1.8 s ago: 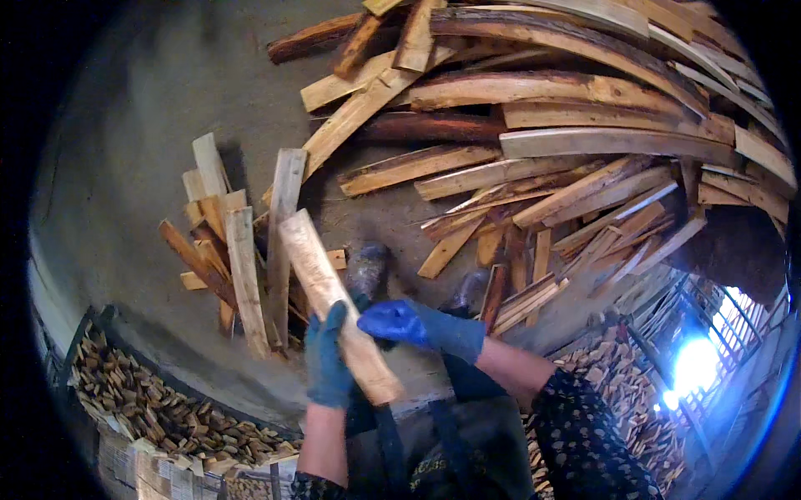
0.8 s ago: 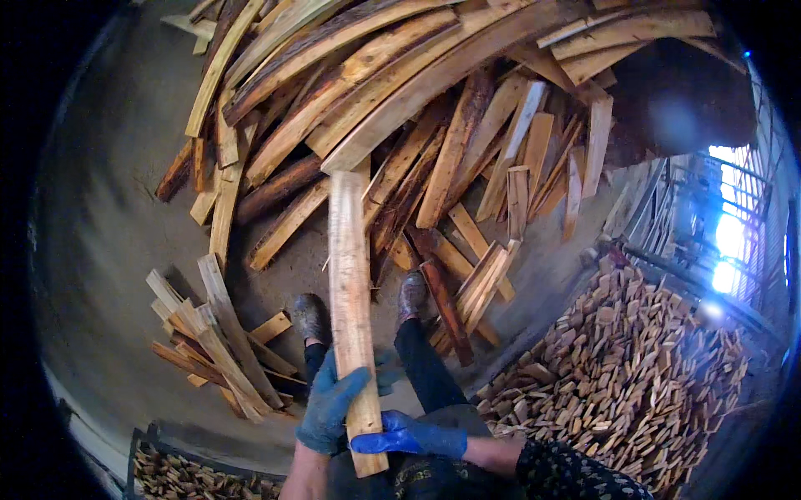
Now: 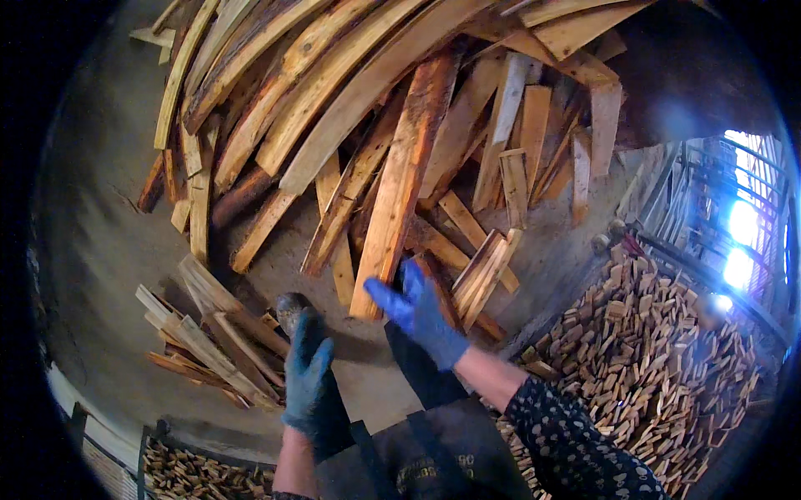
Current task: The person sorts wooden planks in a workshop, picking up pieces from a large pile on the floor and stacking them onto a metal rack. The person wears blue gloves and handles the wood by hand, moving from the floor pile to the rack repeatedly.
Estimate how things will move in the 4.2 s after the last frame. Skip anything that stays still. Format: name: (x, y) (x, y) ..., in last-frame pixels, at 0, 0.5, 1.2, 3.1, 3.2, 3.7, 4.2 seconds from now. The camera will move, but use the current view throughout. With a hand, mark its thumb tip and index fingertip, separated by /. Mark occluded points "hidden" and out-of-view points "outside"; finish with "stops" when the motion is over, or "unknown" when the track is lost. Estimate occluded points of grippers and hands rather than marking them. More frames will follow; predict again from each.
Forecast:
orange plank with bark edge: (403, 181) (351, 336) (187, 360) stops
long pale plank with thin strip: (369, 87) (369, 87) (338, 121) (311, 394) (306, 395) (271, 397) (218, 371)
left hand: (326, 343)/(309, 314) (368, 394)/(367, 365) (262, 413)/(246, 397) (310, 392)/(329, 389) (313, 396)/(325, 388) (312, 446)/(297, 422) (250, 407)/(235, 393)
right hand: (370, 280)/(380, 258) (369, 447)/(358, 428) (347, 141)/(349, 135) (309, 364)/(310, 344) (301, 366)/(302, 356) (268, 410)/(267, 381) (334, 294)/(339, 277)

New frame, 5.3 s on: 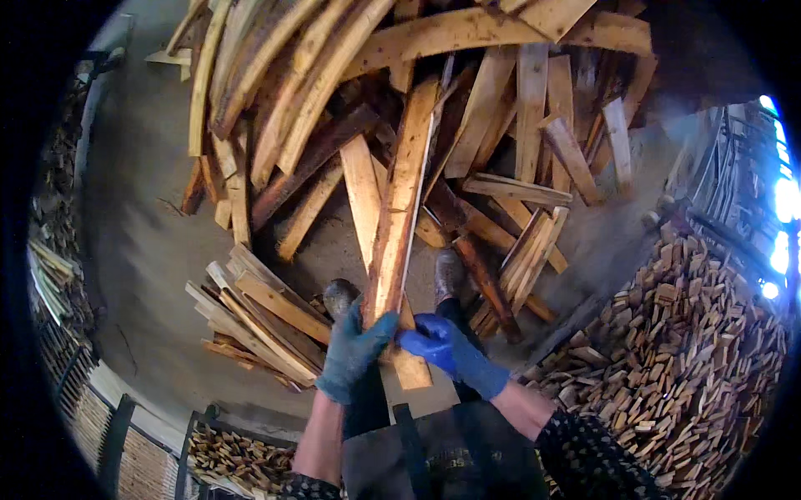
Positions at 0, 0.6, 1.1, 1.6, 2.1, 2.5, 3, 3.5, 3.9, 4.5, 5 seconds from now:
pair of tan planks: (398, 219) (353, 370) (255, 376) (257, 332) stops
narrow tan plank with dark edge: (310, 210) (310, 210) (310, 210) (310, 210) (310, 210) (363, 168) (238, 336) (246, 322) (246, 322) hidden hidden
reddish bark-covered slab: (411, 175) (411, 175) (411, 175) (411, 175) (411, 175) (411, 175) (411, 175) (411, 175) (418, 216) (312, 401) (321, 386)
long thin light slat: hidden hidden hidden hidden (435, 137) (435, 137) (435, 137) (432, 141) (453, 158) (336, 318) hidden
left hand: (389, 308)/(382, 295) (384, 458)/(376, 433) (310, 473)/(304, 449) (322, 423)/(319, 416) (313, 277)/(284, 248) (329, 217)/(313, 202) (265, 358)/(252, 350) (393, 221)/(376, 197) (405, 298)/(399, 297) (344, 429)/(360, 415) (357, 436)/(362, 426)
right hand: (397, 338)/(391, 331) (396, 442)/(395, 433) (310, 448)/(300, 423) (377, 400)/(368, 376) (385, 366)/(379, 344) (397, 343)/(384, 325) (426, 245)/(438, 226) (405, 171)/(448, 151) (429, 214)/(424, 208) (402, 452)/(389, 434) (362, 294)/(359, 250)

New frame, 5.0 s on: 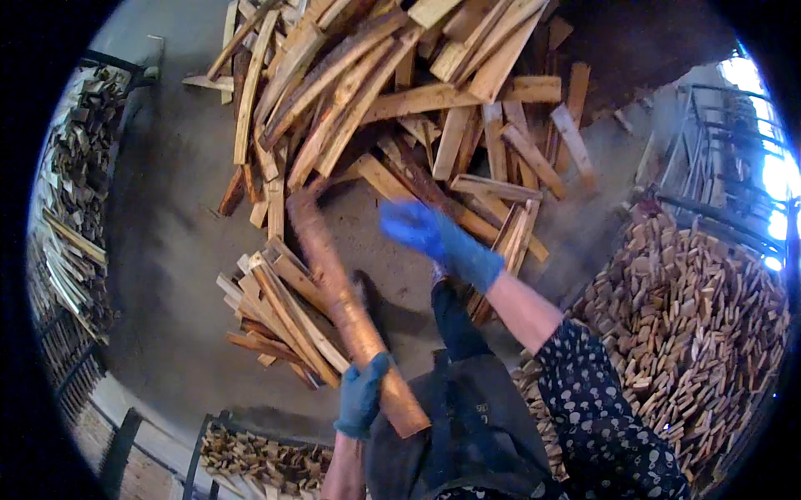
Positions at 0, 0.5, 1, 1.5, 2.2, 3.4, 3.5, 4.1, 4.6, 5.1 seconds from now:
reddish bark-covered slab: (354, 315) (480, 272) (383, 280) (332, 262) stops
short split pale board: (497, 189) (497, 189) (497, 189) (493, 192) (482, 226) (515, 279) stops
reddish half-barked plank: (413, 172) (413, 172) (413, 172) (413, 172) (413, 172) (478, 234) (507, 256) (499, 239) stops
smooth golden plank: (388, 185) (388, 185) (388, 185) (388, 185) (388, 185) (388, 185) (388, 185) (388, 185) (395, 191) (485, 269)
left hand: (381, 358)/(384, 358) (485, 333)/(478, 326) (425, 360)/(417, 357) (337, 386)/(341, 390) (430, 273)/(422, 257) (404, 289)/(405, 285) (409, 291)/(409, 287) (395, 236)/(385, 233) (395, 201)/(400, 205) (484, 303)/(483, 305)
right hand: (388, 232)/(385, 211) (494, 270)/(476, 259) (479, 247)/(476, 233) (477, 196)/(474, 183) (480, 207)/(477, 205) (517, 330)/(511, 324) (532, 342)/(528, 337) (478, 286)/(477, 275) (420, 230)/(424, 222) (501, 332)/(500, 331)

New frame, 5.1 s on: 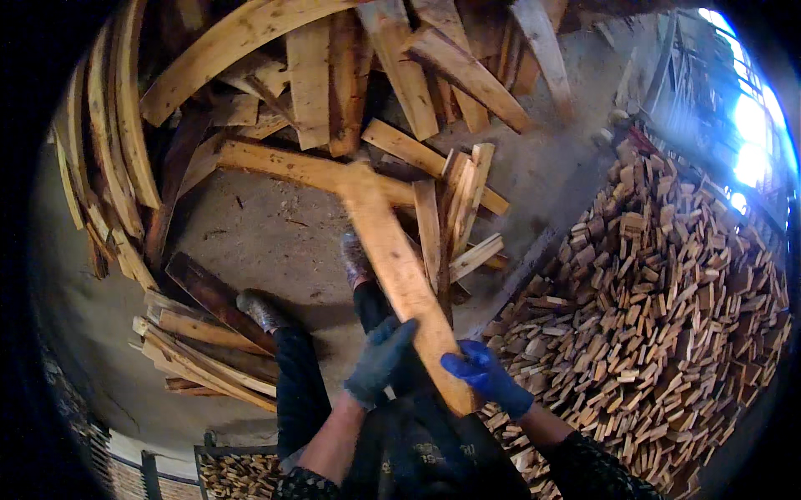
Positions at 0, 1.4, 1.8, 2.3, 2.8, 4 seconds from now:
smooth golden plank: (405, 287) (456, 242) stops
long wide knotty plank: (244, 31) (244, 31) (244, 31) (313, 226) (406, 341) (485, 247)
left hand: (414, 326)/(416, 320) (334, 331)/(336, 318) (315, 330)/(318, 317) (325, 326)/(332, 307) (448, 393)/(438, 374) (357, 339)/(344, 315)
right hand: (445, 361)/(444, 353) (344, 96)/(362, 76) outside (405, 323)/(410, 306) (417, 352)/(415, 293) outside

